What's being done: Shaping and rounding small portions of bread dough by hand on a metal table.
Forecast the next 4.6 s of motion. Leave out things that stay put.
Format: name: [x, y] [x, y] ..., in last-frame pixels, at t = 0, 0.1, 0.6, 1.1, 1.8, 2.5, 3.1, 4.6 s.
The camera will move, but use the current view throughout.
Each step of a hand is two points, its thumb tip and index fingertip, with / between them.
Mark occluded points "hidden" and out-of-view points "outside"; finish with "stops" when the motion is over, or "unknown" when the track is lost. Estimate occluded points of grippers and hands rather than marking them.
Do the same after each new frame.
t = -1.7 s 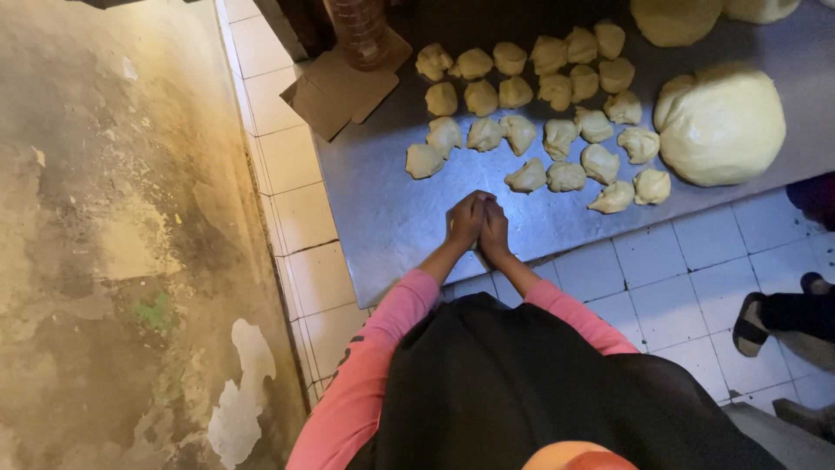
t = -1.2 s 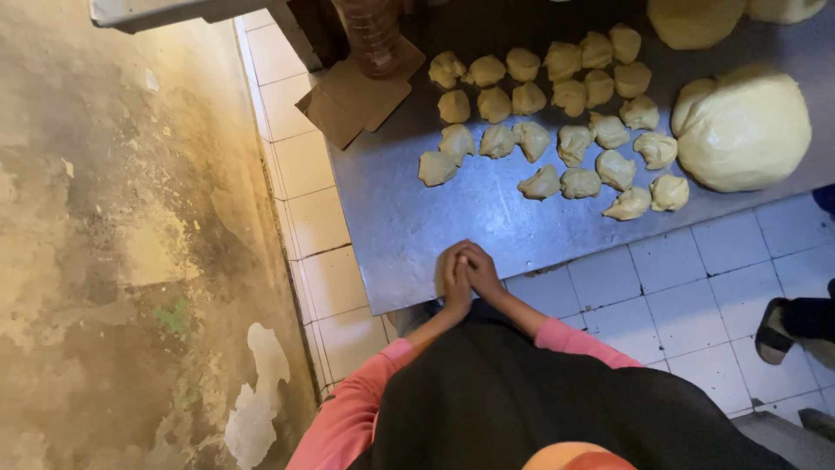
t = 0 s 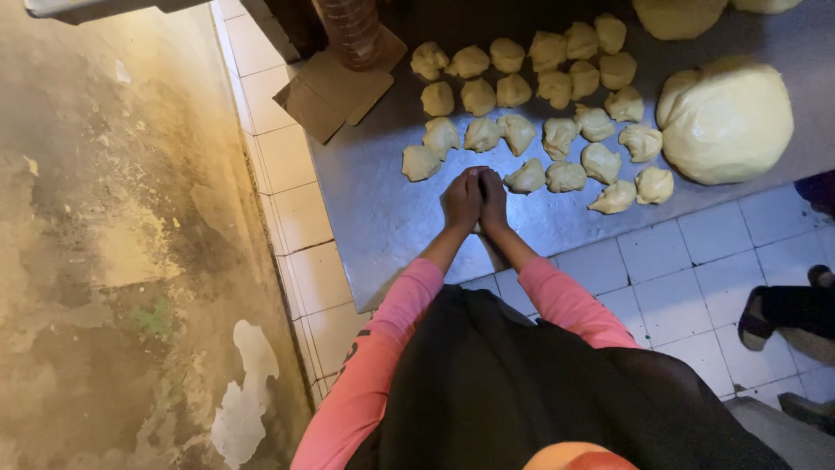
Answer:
left hand: [475, 172]/[486, 171] [441, 177]/[456, 173] [485, 211]/[492, 208] [428, 240]/[439, 228] [414, 221]/[423, 212] [440, 204]/[445, 194] [483, 204]/[483, 191] [464, 192]/[469, 190]
right hand: [477, 181]/[474, 173] [452, 189]/[450, 180] [481, 225]/[482, 212] [436, 241]/[435, 241] [420, 224]/[421, 219] [435, 205]/[438, 202] [481, 202]/[477, 199] [461, 198]/[467, 193]

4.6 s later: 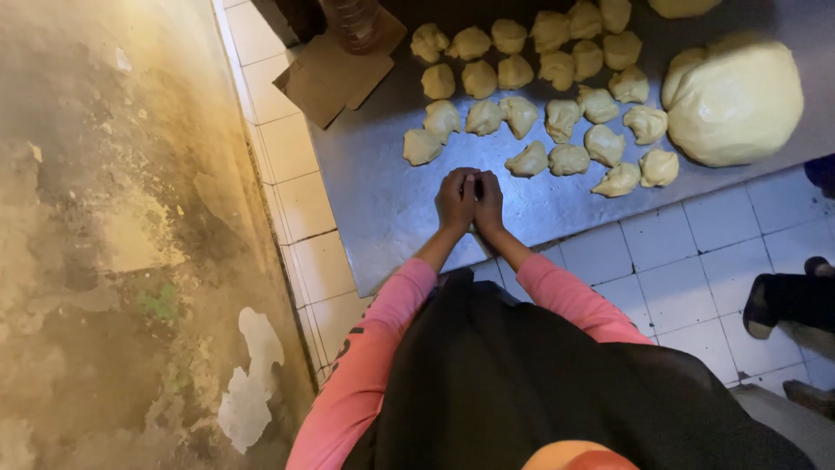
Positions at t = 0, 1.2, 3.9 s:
small dough piece: [471, 191] [467, 249] hidden
small dough piece: [527, 161] [527, 161] [457, 230]
left hand: [471, 177]/[476, 176] [465, 245]/[462, 229] unknown
right hand: [468, 184]/[474, 179] [467, 243]/[470, 230] [475, 262]/[462, 228]

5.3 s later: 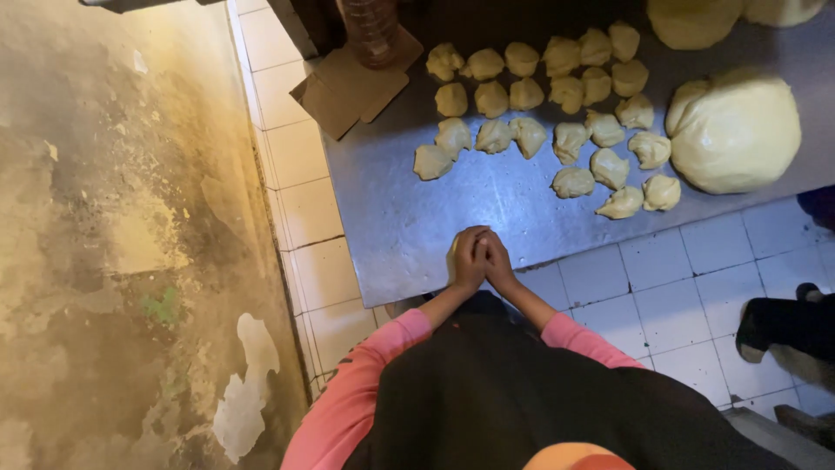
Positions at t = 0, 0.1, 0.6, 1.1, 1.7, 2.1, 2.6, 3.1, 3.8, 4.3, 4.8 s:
small dough piece: hidden hidden hidden hidden hidden hidden hidden [462, 264] [457, 251] [481, 206] [481, 251]
left hand: [480, 234]/[482, 224] [488, 213]/[489, 205] [443, 243]/[443, 226] [480, 190]/[482, 177] [490, 222]/[492, 213] [440, 224]/[442, 209] [489, 204]/[487, 193] [463, 261]/[457, 242] [454, 250]/[453, 236] [482, 200]/[483, 191] [489, 249]/[483, 236]
right hand: [473, 240]/[471, 231] [479, 220]/[477, 211] [443, 240]/[442, 238] [473, 190]/[472, 190] [483, 230]/[480, 221] [439, 224]/[434, 214] [473, 208]/[472, 199] [453, 263]/[453, 253] [451, 248]/[455, 239] [478, 199]/[482, 195] [477, 252]/[483, 239]

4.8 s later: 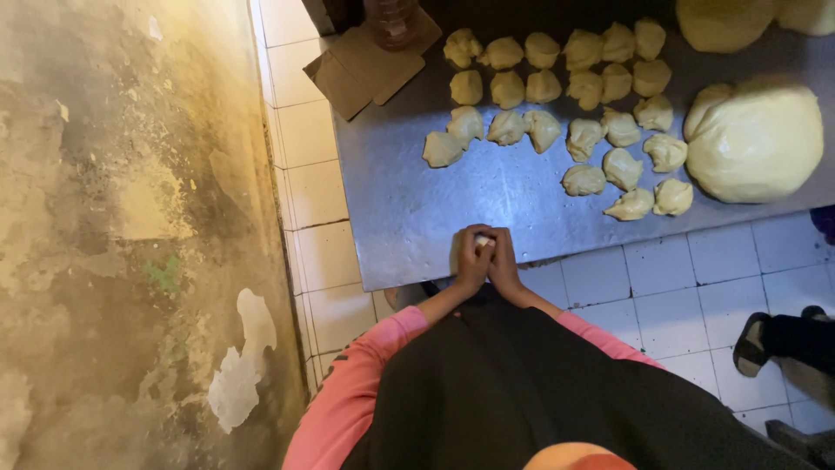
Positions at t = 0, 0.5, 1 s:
small dough piece: [483, 242] [453, 233] [465, 252]
left hand: [490, 240]/[486, 227] [447, 226]/[450, 215] [467, 275]/[482, 249]
right hand: [479, 242]/[485, 230] [446, 225]/[450, 218] [457, 191]/[465, 166]

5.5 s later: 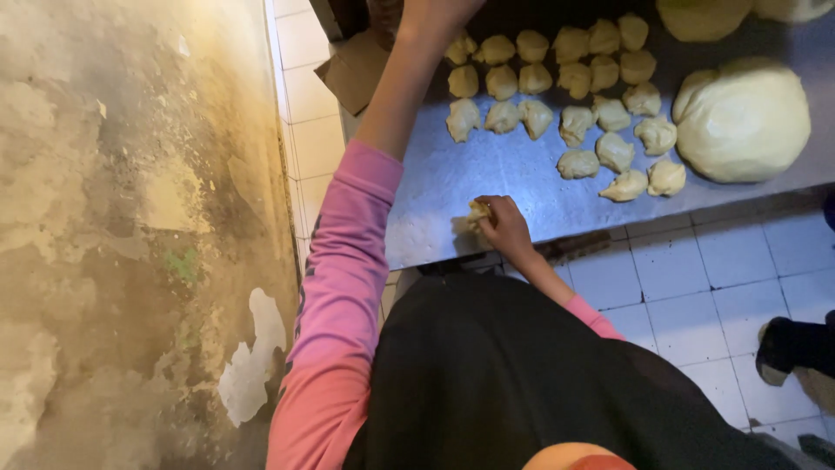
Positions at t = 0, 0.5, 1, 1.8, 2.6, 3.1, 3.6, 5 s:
small dough piece: [479, 213] hidden hidden hidden [463, 225] [455, 206] hidden [491, 222]
right hand: [480, 221]/[476, 202] [433, 206]/[436, 199] [486, 234]/[485, 219] [478, 232]/[478, 223] [467, 237]/[469, 222] [449, 202]/[452, 192] [486, 188]/[483, 189] [483, 222]/[485, 214]

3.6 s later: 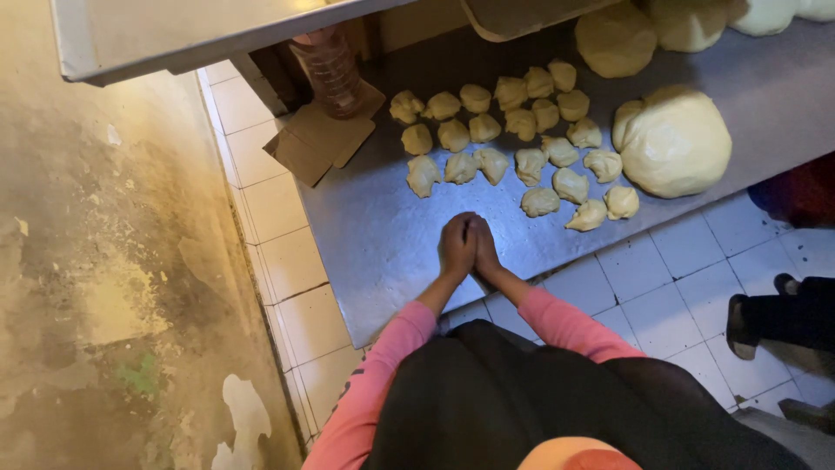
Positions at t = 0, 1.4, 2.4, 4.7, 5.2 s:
small dough piece: hidden [475, 263] [449, 247] hidden hidden
small dough piece: [539, 201] [539, 201] [539, 201] [506, 181] [423, 263]
left hand: [472, 226]/[471, 216] [482, 258]/[474, 245] [451, 243]/[450, 231] unknown
right hand: [464, 229]/[462, 229] [467, 263]/[468, 254] [444, 244]/[447, 237] [503, 213]/[507, 194] [420, 240]/[416, 242]

